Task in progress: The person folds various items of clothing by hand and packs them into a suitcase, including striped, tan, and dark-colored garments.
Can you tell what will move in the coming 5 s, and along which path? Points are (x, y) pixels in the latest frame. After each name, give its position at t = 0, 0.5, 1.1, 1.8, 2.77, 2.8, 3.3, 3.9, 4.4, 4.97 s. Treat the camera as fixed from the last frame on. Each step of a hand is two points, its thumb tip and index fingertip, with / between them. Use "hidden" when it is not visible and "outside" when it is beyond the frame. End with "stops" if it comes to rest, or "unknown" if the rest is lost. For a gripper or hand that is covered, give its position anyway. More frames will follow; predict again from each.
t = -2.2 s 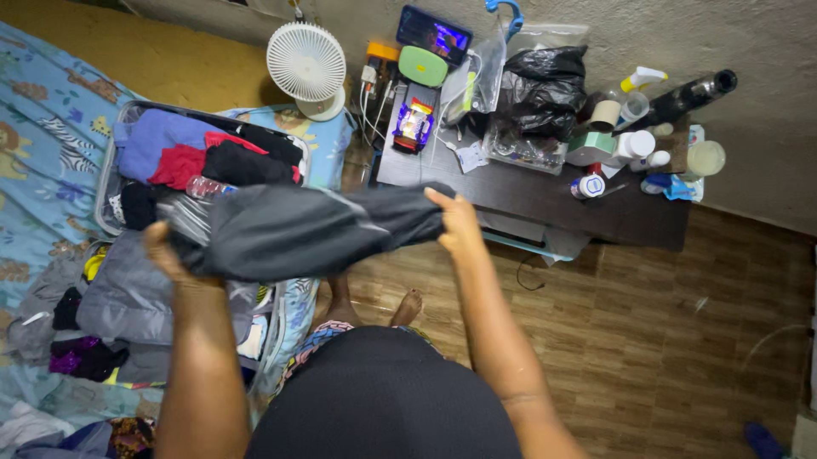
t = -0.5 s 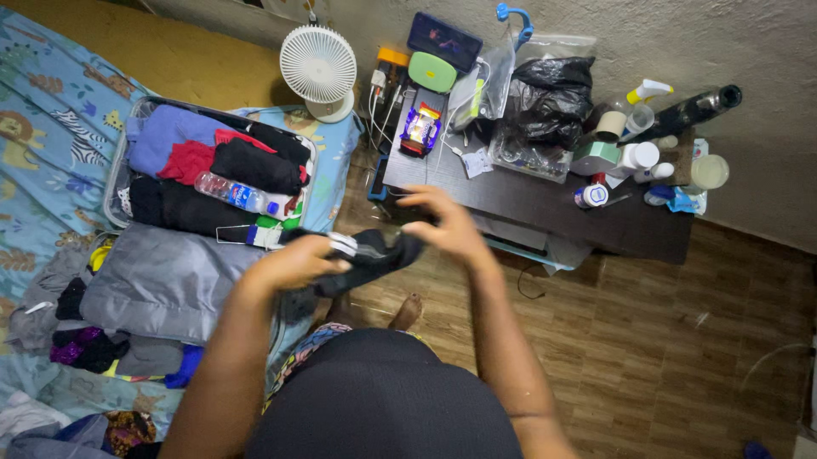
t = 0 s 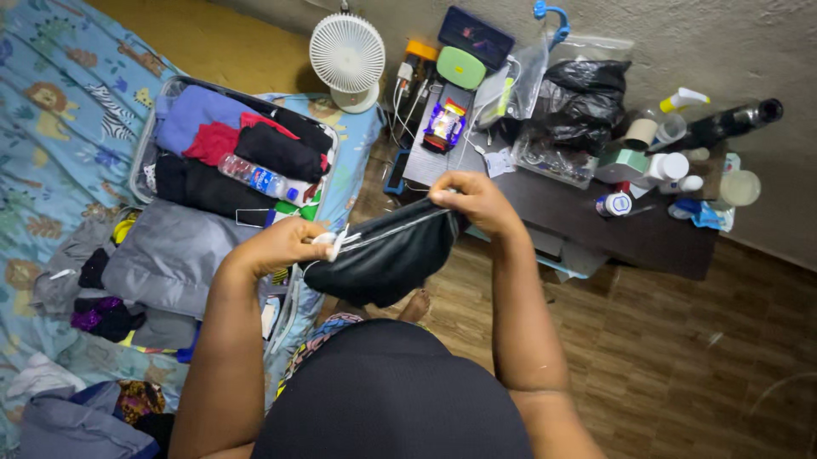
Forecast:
black drawstring shorts: (386, 254) (367, 268) (370, 233) (381, 254) (368, 211) (371, 206) (341, 240) (346, 200) (356, 226) (368, 235)
left hand: (335, 254)/(333, 255) (360, 259)/(352, 252) (325, 242)/(310, 226) (311, 255)/(309, 218) (350, 213)/(343, 188) (344, 207)/(334, 186) (333, 219)/(350, 209) (320, 203)/(359, 195) (333, 212)/(363, 204) (336, 222)/(345, 204)
right hand: (432, 199)/(431, 201) (384, 262)/(376, 240) (438, 235)/(435, 205) (474, 243)/(463, 232) (373, 224)/(376, 202) (375, 216)/(379, 197) (343, 223)/(338, 208) (337, 230)/(352, 190) (369, 223)/(375, 196) (368, 238)/(370, 213)

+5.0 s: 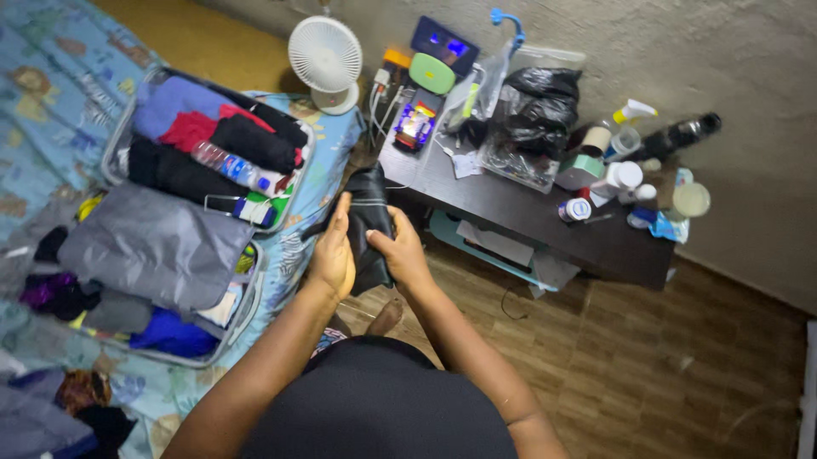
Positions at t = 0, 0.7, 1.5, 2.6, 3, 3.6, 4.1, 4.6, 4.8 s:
black drawstring shorts: (368, 229) (326, 283) outside outside outside outside stops
grey-blue garment with navy band: (33, 416) (33, 416) (33, 416) (33, 416) (33, 416) (33, 416) outside outside outside
left hand: (339, 214)/(350, 198) (308, 262)/(333, 254) outside/(289, 426) outside outside outside outside outside outside
right hand: (367, 232)/(372, 208) (328, 290)/(336, 262) outside outside outside outside outside outside outside

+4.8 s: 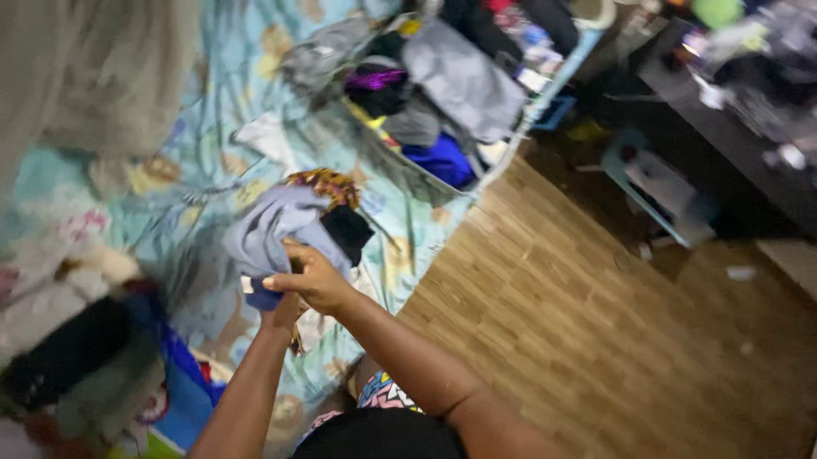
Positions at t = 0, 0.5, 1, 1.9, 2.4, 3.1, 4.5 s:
grey-blue garment with navy band: (281, 240) (459, 204) (639, 269) (767, 200) outside outside outside
left hand: (305, 267)/(298, 253) (424, 251)/(417, 222) (542, 223)/(542, 212) (682, 130)/(681, 134) (778, 65)/(782, 52) outside outside
right hand: (274, 283)/(265, 262) (529, 233)/(546, 201) (754, 287)/(766, 277) outside outside outside outside

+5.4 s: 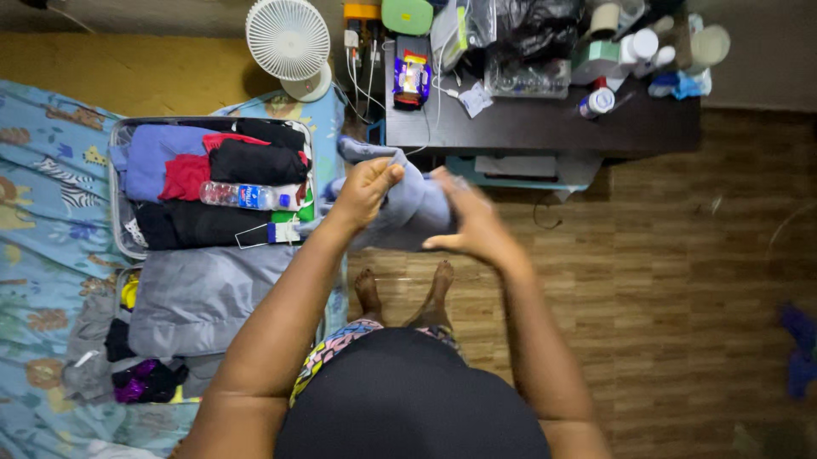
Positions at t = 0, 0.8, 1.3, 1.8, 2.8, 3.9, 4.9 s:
grey-blue garment with navy band: (402, 204) (348, 208) (367, 211) (379, 215) (402, 199) (433, 263) (391, 216)
left hand: (398, 168)/(397, 185) (348, 224)/(328, 211) (339, 214)/(315, 193) (394, 206)/(391, 193) (329, 189)/(385, 170) (435, 260)/(436, 223) (388, 251)/(328, 234)
right hand: (434, 237)/(442, 178) (333, 223)/(330, 190) (332, 212)/(318, 187) (372, 209)/(372, 199) (429, 175)/(423, 160) (438, 170)/(454, 174) (409, 238)/(407, 209)

